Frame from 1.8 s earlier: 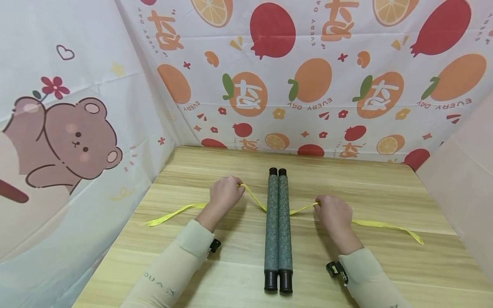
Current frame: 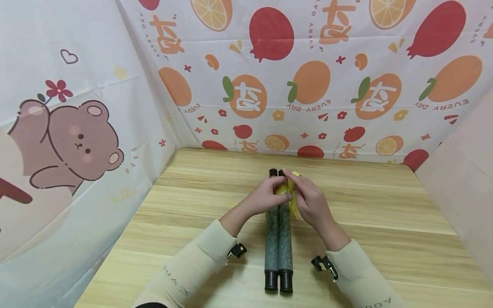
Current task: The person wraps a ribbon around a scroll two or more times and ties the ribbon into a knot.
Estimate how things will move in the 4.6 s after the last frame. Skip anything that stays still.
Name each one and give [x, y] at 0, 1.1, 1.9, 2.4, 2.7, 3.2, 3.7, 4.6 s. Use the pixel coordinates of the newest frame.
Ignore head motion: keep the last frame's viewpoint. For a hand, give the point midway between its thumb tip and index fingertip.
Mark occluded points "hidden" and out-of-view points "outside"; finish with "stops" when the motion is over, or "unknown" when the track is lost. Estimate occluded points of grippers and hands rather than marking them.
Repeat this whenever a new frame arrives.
yellow ribbon: [291, 195] [285, 193] [284, 196] [282, 198] [280, 195] [283, 198] stops
left hand: [281, 192] [277, 184] [273, 178] [273, 178] [273, 182] [272, 183] stops
right hand: [278, 179] [279, 183] [286, 182] [275, 198] [272, 191] [278, 196] [282, 195] [279, 185]

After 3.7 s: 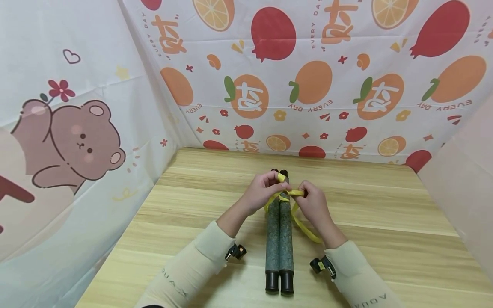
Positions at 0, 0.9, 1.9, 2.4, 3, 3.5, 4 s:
yellow ribbon: [283, 198] [285, 197] [284, 188] [285, 194] [280, 203] [277, 206] [277, 207]
left hand: [274, 186] [275, 187] [235, 168] [214, 168] [199, 173] [188, 176] [185, 177]
right hand: [284, 195] [280, 186] [312, 168] [322, 176] [328, 191] [332, 193] [338, 194]

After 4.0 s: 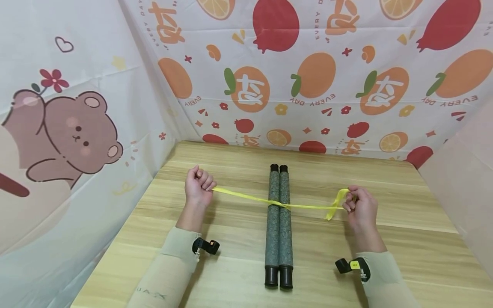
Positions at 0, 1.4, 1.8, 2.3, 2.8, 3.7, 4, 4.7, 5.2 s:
left hand: [184, 172] [181, 171] [181, 165] [173, 165] [159, 163] [203, 160] [238, 181] [252, 201] [250, 214]
right hand: [339, 191] [348, 191] [353, 191] [355, 190] [373, 192] [341, 186] [314, 184] [283, 197] [281, 203]

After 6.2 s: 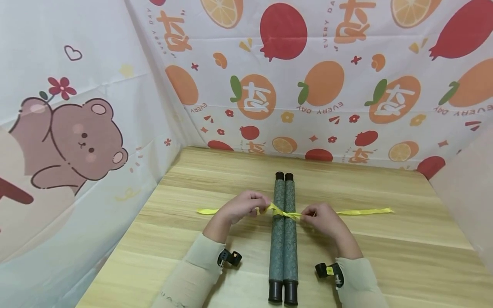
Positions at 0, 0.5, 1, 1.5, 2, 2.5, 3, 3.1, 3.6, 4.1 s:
left hand: [257, 208] [263, 204] [261, 204] [263, 207] [262, 208] [262, 209] [261, 211] [261, 212] [262, 215] [264, 218]
right hand: [288, 219] [288, 219] [288, 220] [289, 222] [295, 235] [310, 220] [310, 193] [311, 188] [304, 171] [238, 180]

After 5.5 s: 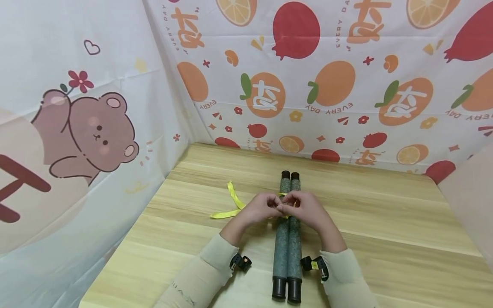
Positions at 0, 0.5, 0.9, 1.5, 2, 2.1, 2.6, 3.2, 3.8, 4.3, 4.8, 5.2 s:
yellow ribbon: [283, 205] [286, 207] [281, 210] [280, 211] [281, 211] [281, 211] [283, 211] [286, 213] [287, 212] [286, 215] stops
left hand: [271, 212] [270, 209] [241, 200] [224, 206] [225, 204] [226, 197] [250, 228] [288, 261] [281, 243] [276, 210] stops
right hand: [267, 206] [271, 207] [273, 207] [273, 208] [274, 208] [273, 208] [276, 205] [277, 206] [277, 208] [276, 208] [275, 208] [272, 227]

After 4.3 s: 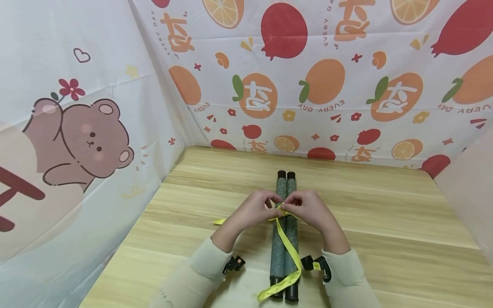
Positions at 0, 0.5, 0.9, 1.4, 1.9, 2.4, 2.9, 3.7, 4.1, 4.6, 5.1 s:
right hand: [270, 208] [270, 208] [268, 227] [269, 233] [276, 225] [279, 215] [276, 210] [273, 205] stops

